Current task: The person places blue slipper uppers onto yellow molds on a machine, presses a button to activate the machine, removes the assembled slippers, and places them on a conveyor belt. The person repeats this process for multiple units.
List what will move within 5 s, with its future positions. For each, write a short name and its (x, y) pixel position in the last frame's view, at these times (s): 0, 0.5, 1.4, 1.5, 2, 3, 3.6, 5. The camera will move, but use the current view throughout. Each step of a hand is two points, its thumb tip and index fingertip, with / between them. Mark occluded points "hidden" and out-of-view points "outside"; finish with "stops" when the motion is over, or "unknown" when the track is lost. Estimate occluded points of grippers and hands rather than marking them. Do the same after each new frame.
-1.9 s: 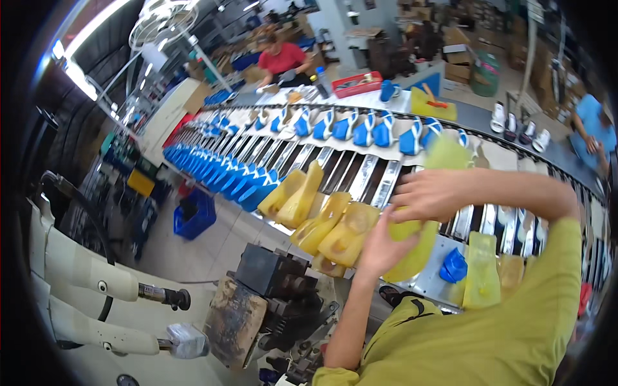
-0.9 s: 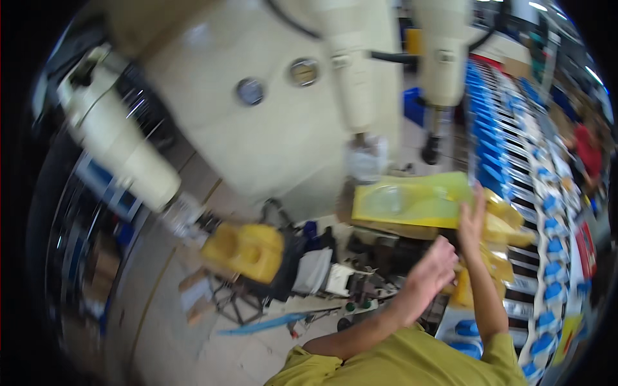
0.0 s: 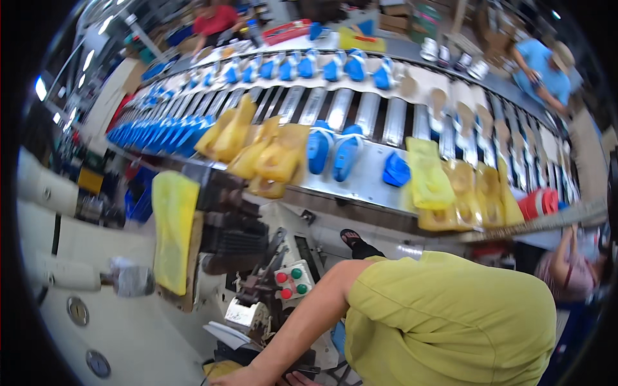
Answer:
amber mold: (224, 372) (301, 336) (376, 153) (379, 154) (496, 186) hidden hidden hidden
translucent yellow-green mold: (428, 174) (428, 174) (427, 172) (436, 173) (494, 182) (285, 352) outside outside
left hand: outside (306, 375)/(299, 339) (375, 164)/(371, 156) (377, 161)/(373, 152) (470, 178)/(473, 182) (314, 384)/(284, 338) (304, 379)/(300, 374) (338, 323)/(333, 322)
right hand: outside (365, 381)/(356, 368) (409, 205)/(428, 192) (430, 197)/(446, 195) (499, 247)/(522, 232) (380, 326)/(337, 293) outside outside

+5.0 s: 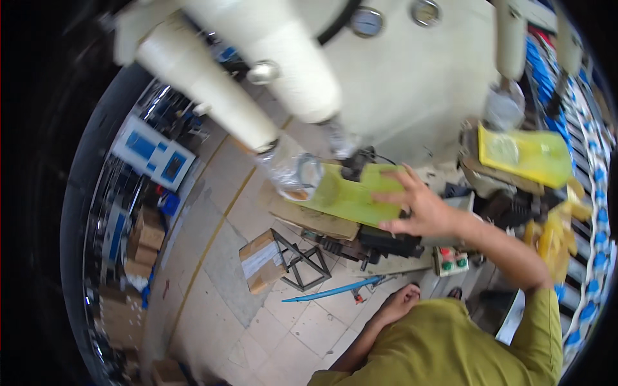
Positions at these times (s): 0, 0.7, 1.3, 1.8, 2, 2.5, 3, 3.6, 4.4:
translucent yellow-green mold: (352, 195) (369, 198) stops
white-strapped sandal on blue last: (548, 288) (548, 288) (548, 288) (548, 289) (561, 284) (545, 293) (530, 298) (535, 311) (515, 314)
blue plastic toe cover: hidden hidden hidden (532, 364) (532, 364) (532, 364) (519, 366) hidden (588, 293)
blue plastic toe cover: (508, 359) (508, 359) (501, 355) (519, 366) (529, 363) (519, 331) (521, 333) (521, 333) hidden
left hand: (418, 296)/(417, 290) (462, 290)/(463, 288) (544, 258)/(536, 262) (555, 281)/(541, 284) (566, 273)/(551, 283) (550, 268)/(546, 294) (536, 274)/(529, 306) (544, 301)/(526, 317) (516, 312)/(511, 311)
right hand: (386, 224)/(378, 196) (519, 301)/(520, 297) (498, 357)/(511, 348) (511, 375)/(516, 371) (518, 371)/(522, 369) (511, 339)/(515, 338) (494, 370)/(511, 357) unknown

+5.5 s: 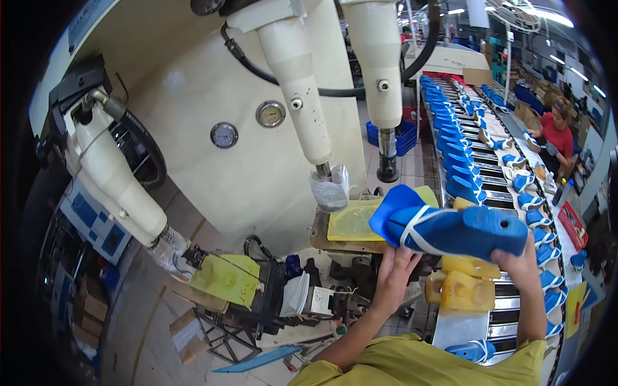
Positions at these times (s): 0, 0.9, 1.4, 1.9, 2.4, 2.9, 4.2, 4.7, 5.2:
white-strapped sandal on blue last: (454, 232) (387, 206) (389, 203) (390, 202) (384, 200) (376, 195) stops
blue plastic toe cover: (392, 212) (340, 215) stops
left hand: (405, 248)/(405, 228) (394, 326)/(396, 319) (399, 312)/(392, 295) (387, 246)/(367, 237) (382, 245)/(360, 234) (415, 294)/(419, 284) (389, 84)/(366, 59) (379, 83)/(365, 59) (318, 336)/(331, 324)
right hand: (490, 256)/(491, 228) (418, 205)/(415, 194) (433, 192)/(431, 176) (440, 198)/(434, 185) (430, 202)/(430, 188) (426, 205)/(431, 187) unknown

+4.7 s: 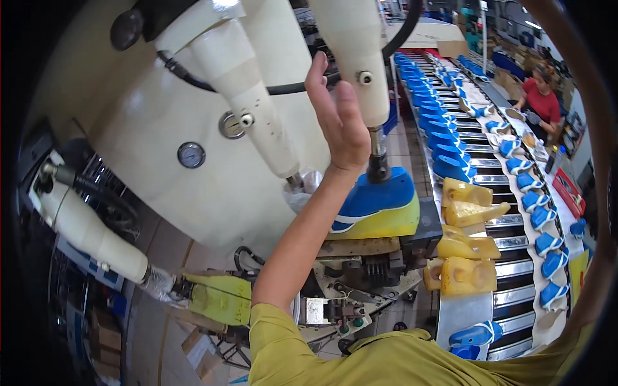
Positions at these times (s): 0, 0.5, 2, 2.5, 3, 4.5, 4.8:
white-strapped sandal on blue last: (475, 335) (475, 335) (475, 335) (475, 335) (475, 335) (450, 321) (437, 319)
blue plastic toe cover: (465, 352) (465, 352) (465, 352) (465, 352) (465, 352) (491, 280) (483, 267)
left hand: (334, 80)/(317, 52) (316, 353)/(326, 338) (380, 336)/(375, 325) (303, 363)/(308, 352) (358, 349)/(366, 342) (449, 312)/(448, 303) (432, 314)/(432, 300)

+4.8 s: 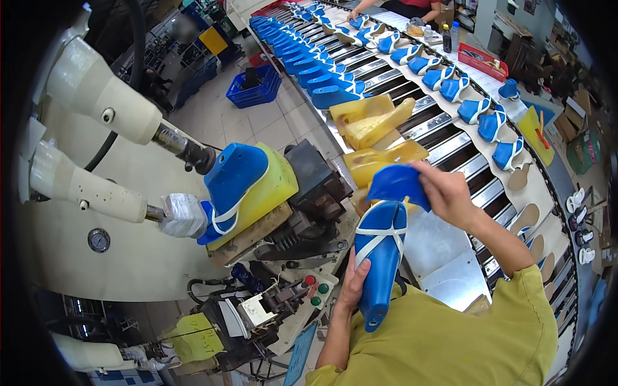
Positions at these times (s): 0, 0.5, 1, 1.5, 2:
translucent yellow-green mold: (195, 338) (195, 338) (195, 338) (194, 339) (211, 350)
white-strapped sandal on blue last: (380, 261) (367, 263) (244, 327) (216, 348) (184, 367)
blue plastic toe cover: (398, 184) (337, 202) (185, 337) (180, 356) (180, 377)
left hand: (368, 259)/(368, 239) (344, 281)/(335, 256) (266, 368)/(241, 347) (226, 338)/(209, 329) (234, 367)/(223, 366)
right hand: (421, 185)/(411, 165) (381, 225)/(377, 161) (290, 347)/(285, 298) (235, 372)/(229, 336) (191, 369)/(177, 354)

